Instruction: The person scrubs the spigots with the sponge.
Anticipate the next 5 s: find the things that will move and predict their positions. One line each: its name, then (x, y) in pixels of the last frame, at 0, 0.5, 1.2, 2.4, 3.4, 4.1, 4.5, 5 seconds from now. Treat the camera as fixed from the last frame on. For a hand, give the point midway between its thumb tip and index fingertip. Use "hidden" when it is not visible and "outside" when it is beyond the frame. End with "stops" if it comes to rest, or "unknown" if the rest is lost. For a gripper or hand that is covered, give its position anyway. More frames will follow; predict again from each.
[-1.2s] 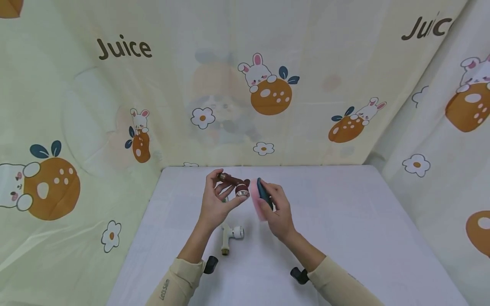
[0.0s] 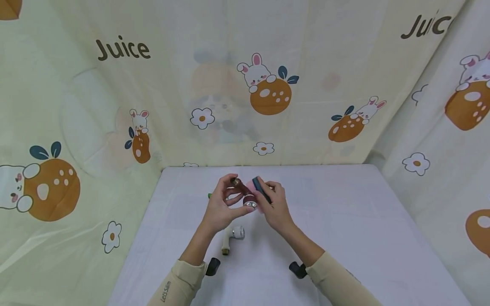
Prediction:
brown spigot with chrome knob: (245, 192) (245, 192) (234, 184) (236, 188) (238, 194) stops
left hand: (253, 190) (253, 190) (239, 182) (241, 182) (248, 191) stops
right hand: (264, 184) (266, 183) (269, 184) (259, 191) stops

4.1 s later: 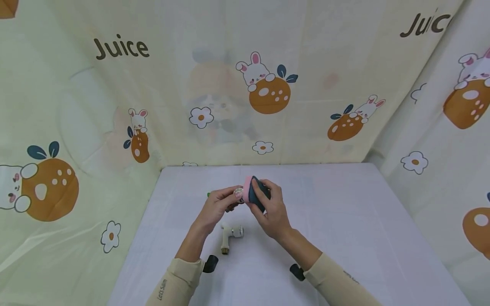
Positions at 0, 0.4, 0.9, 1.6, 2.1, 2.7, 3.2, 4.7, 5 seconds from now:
brown spigot with chrome knob: (238, 195) (238, 195) (239, 194) (240, 198) (241, 201) (243, 205) (240, 200) (241, 196) (243, 196)

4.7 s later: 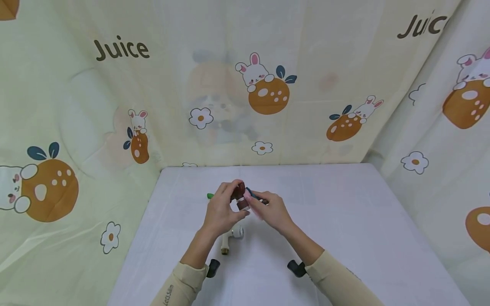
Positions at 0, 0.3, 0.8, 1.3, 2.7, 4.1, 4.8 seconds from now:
pink sponge with teal handle: (254, 200) (256, 201) (264, 190) (255, 195) (256, 188) (254, 196) (256, 194)
right hand: (255, 194) (257, 194) (267, 185) (256, 194) (262, 183) (260, 193) (260, 186)

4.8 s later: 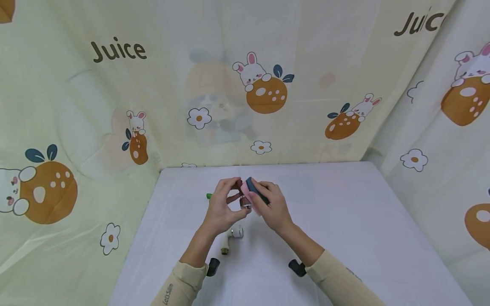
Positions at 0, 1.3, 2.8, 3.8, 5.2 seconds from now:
brown spigot with chrome knob: (243, 196) (247, 199) (240, 194) (241, 190) (233, 187)
pink sponge with teal handle: (254, 194) (260, 197) (255, 196) (264, 191) (254, 192)
left hand: (255, 193) (258, 198) (251, 192) (248, 188) (241, 182)
right hand: (259, 186) (262, 189) (261, 189) (270, 183) (255, 193)

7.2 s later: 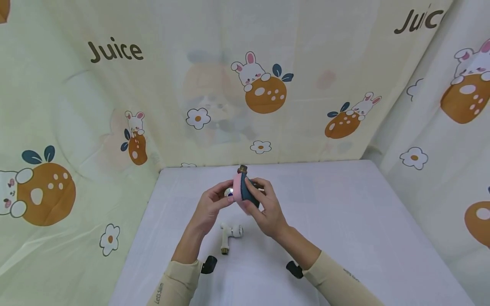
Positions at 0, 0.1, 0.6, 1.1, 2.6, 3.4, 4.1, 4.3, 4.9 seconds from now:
brown spigot with chrome knob: (234, 186) (233, 186) (232, 186) (234, 188) (242, 198) (249, 201) (242, 194) (238, 193) (232, 184)
pink sponge with teal handle: (245, 191) (245, 191) (249, 199) (251, 198) (251, 193) (256, 188) (258, 196) (258, 196) (253, 203)
left hand: (244, 189) (244, 189) (242, 186) (245, 187) (253, 193) (258, 197) (250, 191) (247, 189) (237, 183)
right hand: (254, 191) (254, 191) (254, 192) (256, 192) (257, 185) (262, 180) (261, 188) (263, 188) (263, 193)

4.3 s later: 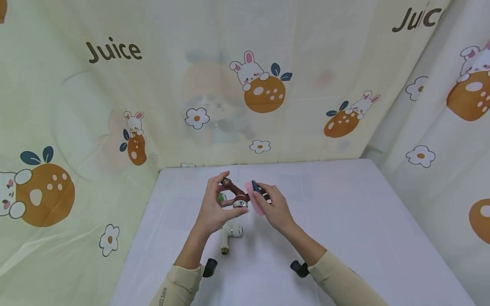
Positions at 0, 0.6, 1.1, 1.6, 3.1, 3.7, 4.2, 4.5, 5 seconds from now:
brown spigot with chrome knob: (237, 192) (231, 183) (237, 188) (241, 196) (241, 207) (247, 217) (251, 230) (250, 232) (246, 235)
left hand: (246, 189) (236, 183) (246, 190) (254, 195) (256, 199) (262, 213) (263, 226) (259, 229) (259, 220)
right hand: (262, 187) (263, 193) (260, 192) (263, 189) (262, 187) (270, 187) (274, 187) stops

